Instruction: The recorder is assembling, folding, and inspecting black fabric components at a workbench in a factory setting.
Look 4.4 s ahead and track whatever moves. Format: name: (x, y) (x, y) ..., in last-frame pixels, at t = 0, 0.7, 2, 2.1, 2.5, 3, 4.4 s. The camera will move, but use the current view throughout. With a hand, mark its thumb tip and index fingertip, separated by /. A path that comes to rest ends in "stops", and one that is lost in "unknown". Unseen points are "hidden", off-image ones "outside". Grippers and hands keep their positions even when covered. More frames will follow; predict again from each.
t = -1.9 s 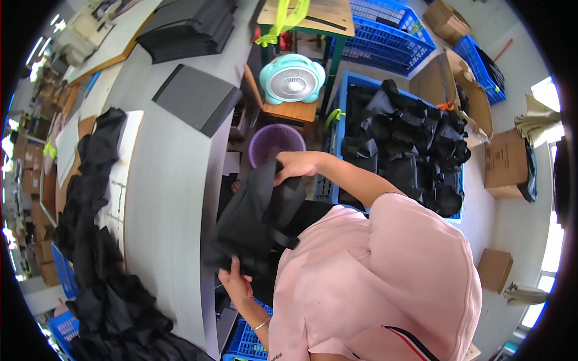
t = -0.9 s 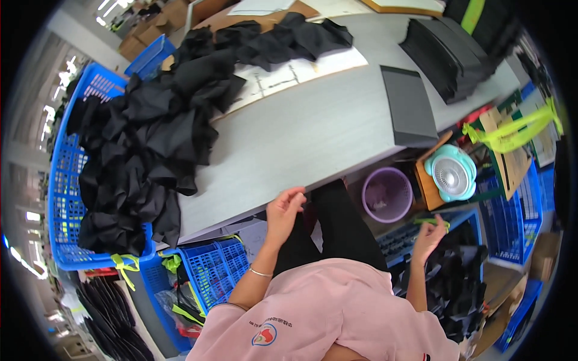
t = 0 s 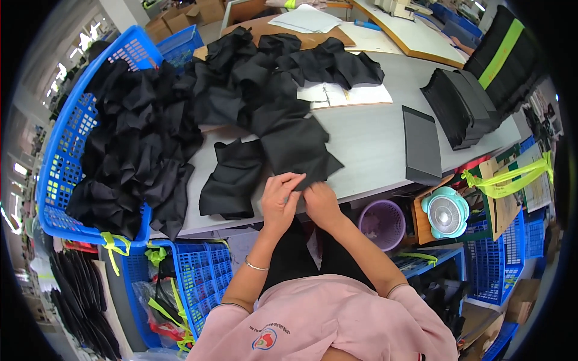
black fabric pouch with strap: (296, 146) (347, 175) (392, 225) (385, 232) (389, 233) (380, 223) (337, 191)
left hand: (290, 189)/(297, 174) (359, 246)/(370, 235) (374, 206)/(376, 204) (369, 198)/(372, 197) (368, 205)/(372, 207) (358, 218)/(344, 191) (326, 155)/(328, 155)
right hand: (306, 196)/(301, 188) (354, 181)/(355, 158) (383, 210)/(387, 191) (379, 215)/(382, 197) (378, 226)/(378, 213) (369, 209)/(367, 200) (336, 230)/(323, 217)

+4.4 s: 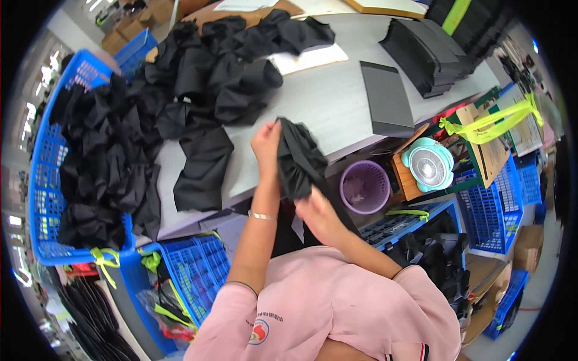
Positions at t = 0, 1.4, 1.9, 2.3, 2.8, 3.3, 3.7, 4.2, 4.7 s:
black fabric pouch with strap: (298, 159) (346, 239) (294, 194) (271, 207) (278, 211) (278, 200) (275, 190) (307, 124) (318, 121)
right hand: (303, 199)/(289, 188) (288, 205)/(291, 213) (300, 205)/(298, 208) (310, 196)/(307, 192) (330, 143)/(319, 148) (309, 179)/(312, 167) (333, 177)/(337, 184) (355, 106)/(356, 100) (322, 160)/(321, 150)

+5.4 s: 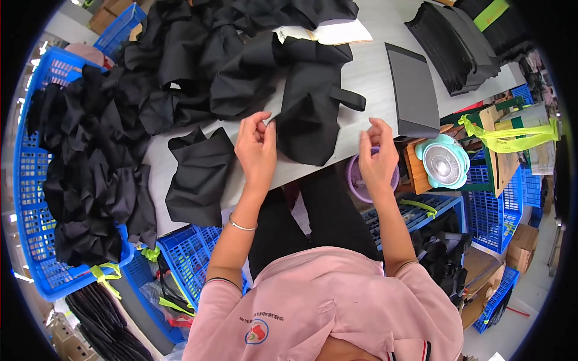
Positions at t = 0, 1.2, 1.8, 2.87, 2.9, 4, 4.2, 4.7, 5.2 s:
black fabric pouch with strap: (312, 101) (333, 104) (333, 104) (333, 105) (333, 103) (367, 155) (367, 154) (365, 155) (358, 148)
dark gray stiffener sheet: (413, 90) (413, 86) (339, 174) (344, 200) (344, 199) (357, 211) (362, 208) (360, 207) hidden
left hand: (275, 127)/(271, 118) (280, 150)/(289, 140) (331, 212)/(351, 171) (304, 147)/(307, 128) (304, 146)/(309, 125) (344, 207)/(347, 176) (338, 205)/(347, 178) (342, 207)/(357, 187) (343, 206)/(353, 186)
right hand: (361, 134)/(370, 125) (405, 99)/(410, 100) (356, 233)/(357, 232) (362, 221)/(359, 204) (361, 219)/(359, 202) (374, 164)/(357, 153) (375, 165)/(358, 153) (372, 167)/(359, 157) (368, 159)/(355, 153)

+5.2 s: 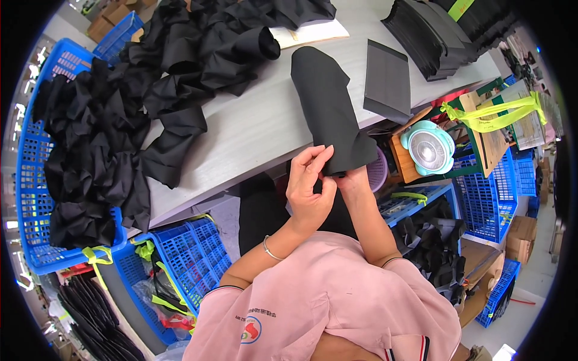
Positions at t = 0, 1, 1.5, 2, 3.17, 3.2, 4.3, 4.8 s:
black fabric pouch with strap: (330, 112) (330, 100) (314, 99) (308, 103) (321, 100) (320, 100) (309, 118) (312, 157)
left hand: (325, 174)/(330, 149) (304, 167)/(309, 162) (317, 166)/(322, 170) (286, 151)/(277, 140) (296, 141)/(300, 116) (292, 141)/(297, 118) (292, 123)/(283, 106) (281, 146)/(282, 136)
right hand: (348, 135)/(336, 132) (306, 156)/(304, 145) (302, 152)/(301, 142) (291, 147)/(296, 140) (289, 147)/(293, 150) (289, 147)/(293, 150) (292, 171)/(294, 165) (343, 200)/(343, 193)

